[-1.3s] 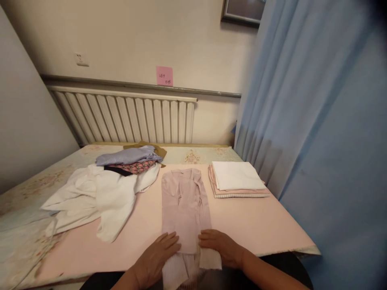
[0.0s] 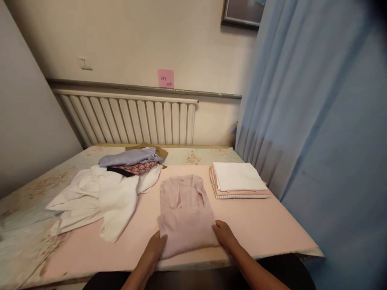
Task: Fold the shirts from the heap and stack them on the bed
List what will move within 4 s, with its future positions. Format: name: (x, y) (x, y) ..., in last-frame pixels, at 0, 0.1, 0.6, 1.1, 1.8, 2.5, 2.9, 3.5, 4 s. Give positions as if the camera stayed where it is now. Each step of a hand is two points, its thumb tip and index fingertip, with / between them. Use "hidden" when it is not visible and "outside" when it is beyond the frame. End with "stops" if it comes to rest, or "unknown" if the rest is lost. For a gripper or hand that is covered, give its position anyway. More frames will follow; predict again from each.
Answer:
left hand: (164, 234)/(167, 232) (160, 234)/(161, 231) (189, 231)/(189, 217) unknown
right hand: (215, 225)/(215, 230) (217, 225)/(215, 226) (199, 232)/(195, 217) stops

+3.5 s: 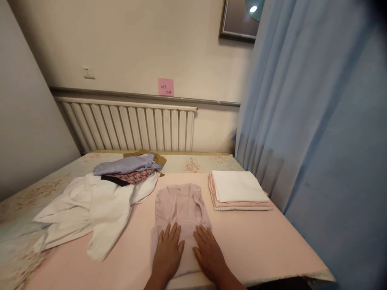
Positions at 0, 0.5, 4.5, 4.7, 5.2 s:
right hand: (196, 247)/(193, 233) (196, 247)/(193, 233) (191, 190)/(192, 188) (186, 189)/(186, 190) (187, 191)/(186, 193)

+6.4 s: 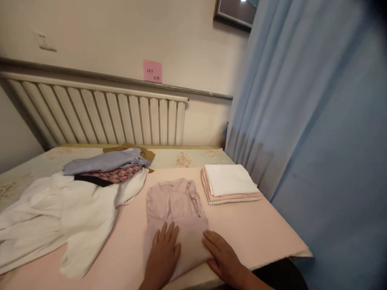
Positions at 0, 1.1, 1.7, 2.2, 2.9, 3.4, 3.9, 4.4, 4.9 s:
lilac shirt: (177, 224) (176, 216) (176, 214) (175, 217) (181, 227) (179, 225) (179, 229) (180, 225) (179, 224)
left hand: (177, 244)/(179, 228) (194, 210)/(194, 205) (199, 207)/(196, 204) (192, 209)/(191, 205) (179, 227)/(178, 223) (171, 251)/(172, 234) (174, 249)/(176, 235) (165, 253)/(180, 230) (166, 250)/(178, 230)
right hand: (213, 258)/(204, 241) (206, 241)/(198, 228) (208, 238)/(200, 230) (211, 230)/(204, 222) (208, 227)/(204, 219) (211, 229)/(206, 220) (200, 256)/(191, 250) (197, 283)/(191, 282) (200, 208)/(201, 210)

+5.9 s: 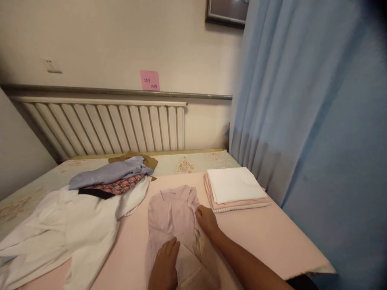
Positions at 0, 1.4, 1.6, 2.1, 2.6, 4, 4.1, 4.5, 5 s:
left hand: (167, 264)/(179, 244) (167, 265)/(180, 246) (166, 266)/(180, 246) (164, 251)/(170, 234) (200, 222)/(197, 219) (181, 234)/(183, 224) (169, 245)/(171, 231) (164, 259)/(162, 244) (157, 259)/(154, 245)
right hand: (199, 211)/(197, 214) (194, 189)/(191, 190) (192, 191)/(189, 192) (187, 192)/(185, 193) (188, 192)/(185, 193) (182, 205)/(183, 195) (183, 208)/(184, 198) (179, 211)/(181, 198) (196, 231)/(192, 222)

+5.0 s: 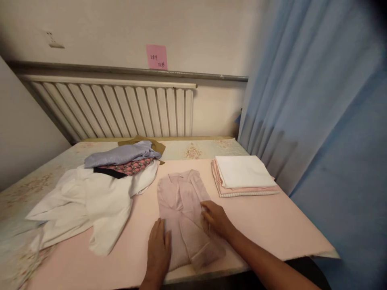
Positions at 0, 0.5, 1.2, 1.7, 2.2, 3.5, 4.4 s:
lilac shirt: (186, 217) (186, 222) (189, 232) (190, 231) (187, 226) (185, 223) (186, 227)
left hand: (167, 232)/(164, 221) (162, 231)/(161, 224) (171, 273)/(179, 259) outside (191, 249)/(193, 234) (196, 240)/(209, 227) (195, 242)/(209, 232)
right hand: (204, 211)/(200, 203) (220, 260)/(209, 244) (222, 274)/(213, 269) (242, 278)/(232, 278) (219, 247)/(217, 249) (210, 247)/(204, 240) (222, 287)/(217, 286)

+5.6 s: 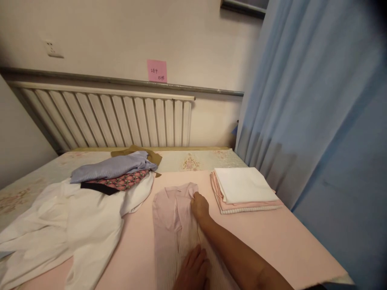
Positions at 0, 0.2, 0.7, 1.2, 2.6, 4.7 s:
lilac shirt: (180, 238) (180, 238) (181, 239) (182, 241) (188, 262) (184, 238)
left hand: (202, 274)/(209, 263) (199, 274)/(208, 264) (201, 270)/(204, 255) (202, 280)/(207, 259) unknown
right hand: (195, 200)/(193, 199) (187, 203)/(186, 203) (191, 208)/(188, 203) (191, 208)/(189, 199) outside (206, 210)/(205, 210)

